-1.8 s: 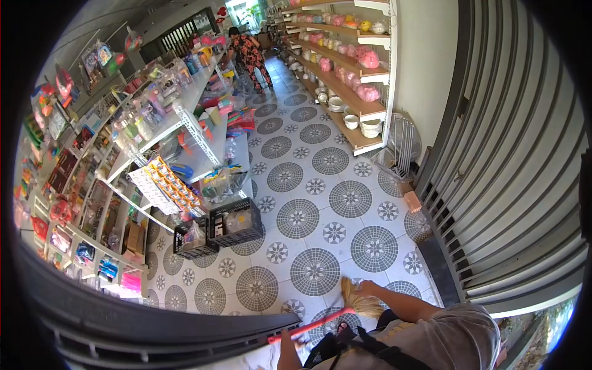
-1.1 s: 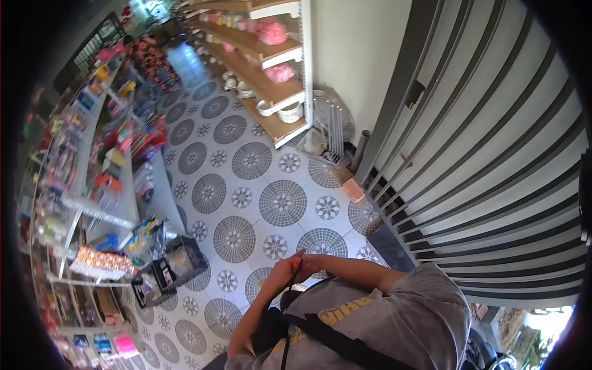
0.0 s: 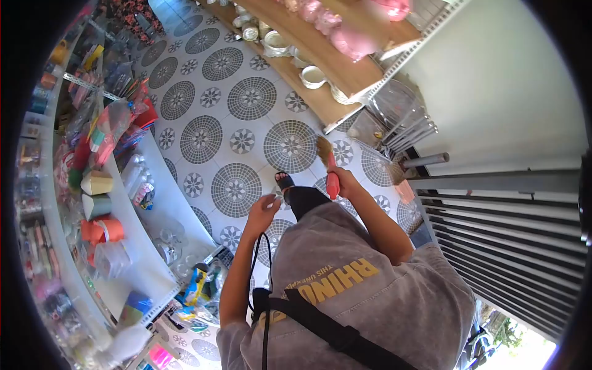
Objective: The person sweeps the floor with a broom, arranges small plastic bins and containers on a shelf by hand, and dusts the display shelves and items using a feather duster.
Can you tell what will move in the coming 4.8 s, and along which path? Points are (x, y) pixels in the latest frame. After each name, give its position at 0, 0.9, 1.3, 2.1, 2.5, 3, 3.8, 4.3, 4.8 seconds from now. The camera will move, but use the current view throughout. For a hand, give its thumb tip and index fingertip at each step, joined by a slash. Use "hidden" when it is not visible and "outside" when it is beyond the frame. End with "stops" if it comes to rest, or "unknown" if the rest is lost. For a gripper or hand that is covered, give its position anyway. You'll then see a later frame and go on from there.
straw broom with red handle: (331, 166) (192, 54) (177, 35) (156, 16) (150, 16) (158, 19) (169, 26) (177, 32) (166, 13)
left hand: (279, 202)/(274, 197) (155, 78)/(163, 85) (153, 55)/(158, 60) outside outside outside outside outside/(156, 3) (159, 22)/(160, 28)
right hand: (327, 168)/(327, 170) (189, 61)/(190, 66) (172, 40)/(173, 44) (147, 20)/(154, 23) (143, 20)/(147, 22) (148, 24)/(153, 27) (149, 29)/(153, 31) (167, 39)/(167, 41) (152, 24)/(154, 26)

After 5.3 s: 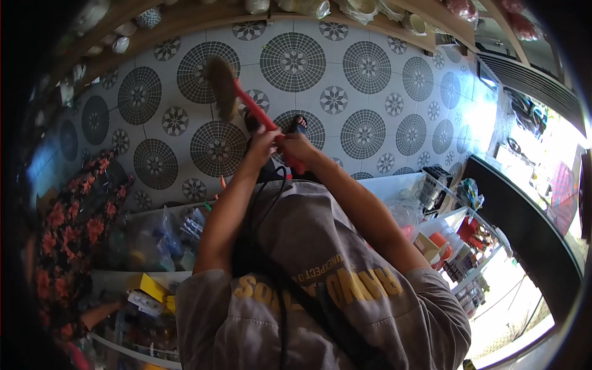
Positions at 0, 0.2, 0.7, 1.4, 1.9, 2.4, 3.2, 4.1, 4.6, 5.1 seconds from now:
straw broom with red handle: (248, 102) (297, 89) (245, 87) (382, 85) (422, 99) (361, 100) (411, 92) (443, 93) (423, 77) (437, 64)
left hand: (279, 130)/(277, 126) (312, 127)/(311, 123) (283, 124)/(282, 127) (386, 115)/(385, 119) (389, 155)/(381, 147) (328, 136)/(322, 129) (252, 184)/(250, 178) (223, 181)/(220, 178) (202, 93)/(199, 92) (192, 40)/(189, 40)
right hand: (276, 140)/(274, 146) (301, 140)/(301, 143) (286, 156)/(282, 146) (384, 118)/(378, 120) (395, 134)/(394, 132) (361, 140)/(359, 137) (399, 146)/(396, 143) (421, 122)/(418, 122) (421, 111)/(418, 109) (436, 95)/(435, 95)

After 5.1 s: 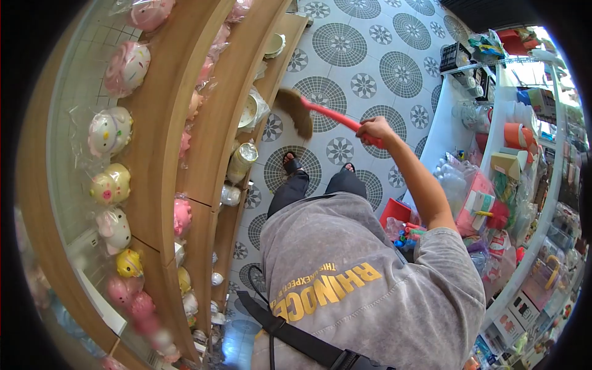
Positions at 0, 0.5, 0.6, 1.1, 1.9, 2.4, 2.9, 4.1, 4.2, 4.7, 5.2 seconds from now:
straw broom with red handle: (320, 109) (346, 79) (341, 99) (364, 61) (352, 126) (406, 80) (412, 173) (355, 251) (356, 241) (406, 115) (418, 147)
left hand: (256, 284)/(254, 283) (256, 275)/(254, 275) (261, 268)/(259, 268) (327, 109)/(320, 110) (379, 132)/(379, 142) (405, 135)/(402, 140) (379, 143)/(369, 145) (361, 194)/(353, 193) (368, 183)/(358, 182) (379, 119)/(376, 119) (394, 134)/(387, 136)
right hand: (358, 132)/(358, 130) (381, 125)/(376, 121) (385, 138)/(378, 131) (385, 92)/(382, 93) (375, 139)/(374, 139) (398, 145)/(402, 144) (359, 197)/(356, 199) (312, 234)/(309, 233) (322, 219)/(319, 219) (357, 113)/(354, 114) (359, 162)/(358, 166)

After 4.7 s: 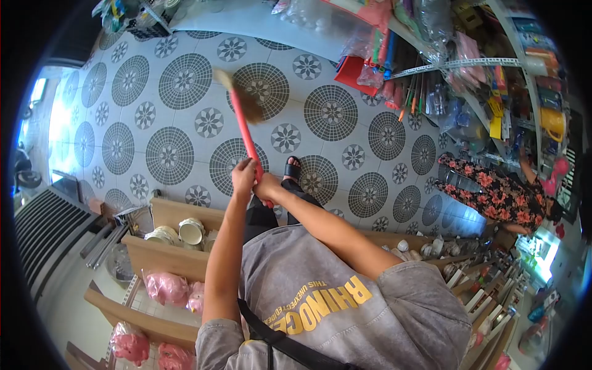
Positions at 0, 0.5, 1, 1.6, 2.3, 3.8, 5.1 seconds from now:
straw broom with red handle: (241, 120) (278, 91) (263, 57) (162, 64) (171, 80) (100, 139) (125, 160)
left hand: (256, 160)/(255, 158) (272, 144)/(274, 145) (229, 110)/(234, 114) (184, 118)/(189, 113) (191, 121)/(202, 123) (130, 86)/(140, 84) (131, 106)/(139, 103)
right hand: (256, 189)/(257, 189) (310, 182)/(313, 179) (258, 111)/(260, 114) (185, 113)/(195, 103) (183, 135)/(183, 138) (132, 82)/(137, 84) (130, 96)/(133, 90)

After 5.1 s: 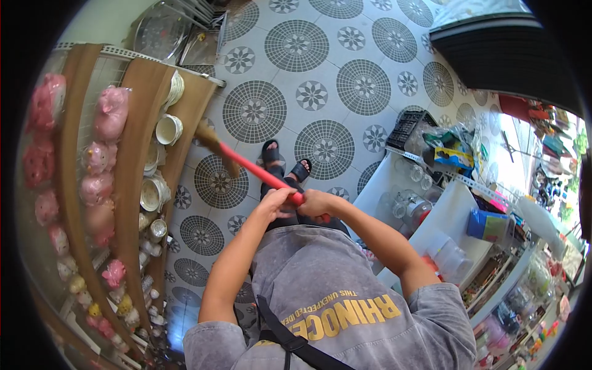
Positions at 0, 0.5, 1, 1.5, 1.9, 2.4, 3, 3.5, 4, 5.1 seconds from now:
straw broom with red handle: (240, 161) (271, 94) (247, 40) (303, 1) (259, 16) outside (267, 18) outside (306, 30) outside
left hand: (296, 190)/(296, 194) (318, 136)/(316, 142) (293, 86)/(292, 94) (318, 46)/(315, 54) (306, 59)/(300, 69) (325, 44)/(319, 53) (306, 51)/(301, 62) (340, 50)/(334, 57) (357, 67)/(355, 74) (337, 5)/(336, 11)
right hand: (302, 212)/(307, 215) (314, 154)/(320, 157) (290, 103)/(291, 107) (305, 52)/(304, 54) (302, 64)/(308, 64) (311, 48)/(314, 50) (305, 54)/(310, 52) (337, 48)/(337, 52) (361, 74)/(365, 80) (344, 0)/(341, 4)

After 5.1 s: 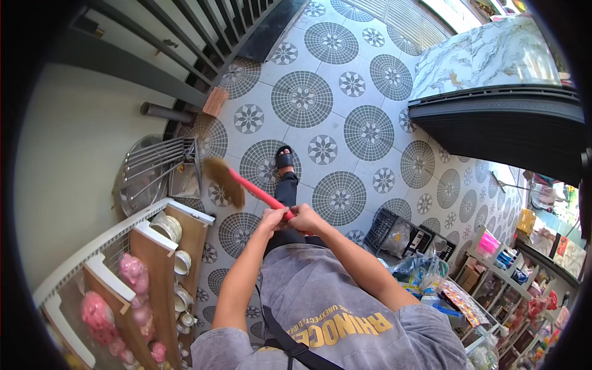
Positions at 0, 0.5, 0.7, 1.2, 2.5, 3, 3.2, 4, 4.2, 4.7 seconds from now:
straw broom with red handle: (248, 185) (279, 68) (253, 69) (320, 62) (384, 114) (338, 288) (326, 250) (385, 160) (370, 229) (379, 234)
left hand: (288, 208)/(288, 213) (302, 121)/(304, 129) (285, 106)/(285, 117) (314, 106)/(317, 114) (358, 172)/(356, 181) (301, 297)/(289, 287) (296, 261)/(286, 246) (333, 197)/(322, 190) (314, 244)/(305, 236) (348, 227)/(337, 224)
right hand: (291, 222)/(290, 219) (297, 137)/(297, 133) (283, 112)/(279, 110) (305, 112)/(305, 109) (350, 182)/(361, 175) (294, 292)/(298, 288) (293, 256)/(295, 250) (324, 192)/(334, 193) (314, 237)/(320, 243) (337, 234)/(337, 231)

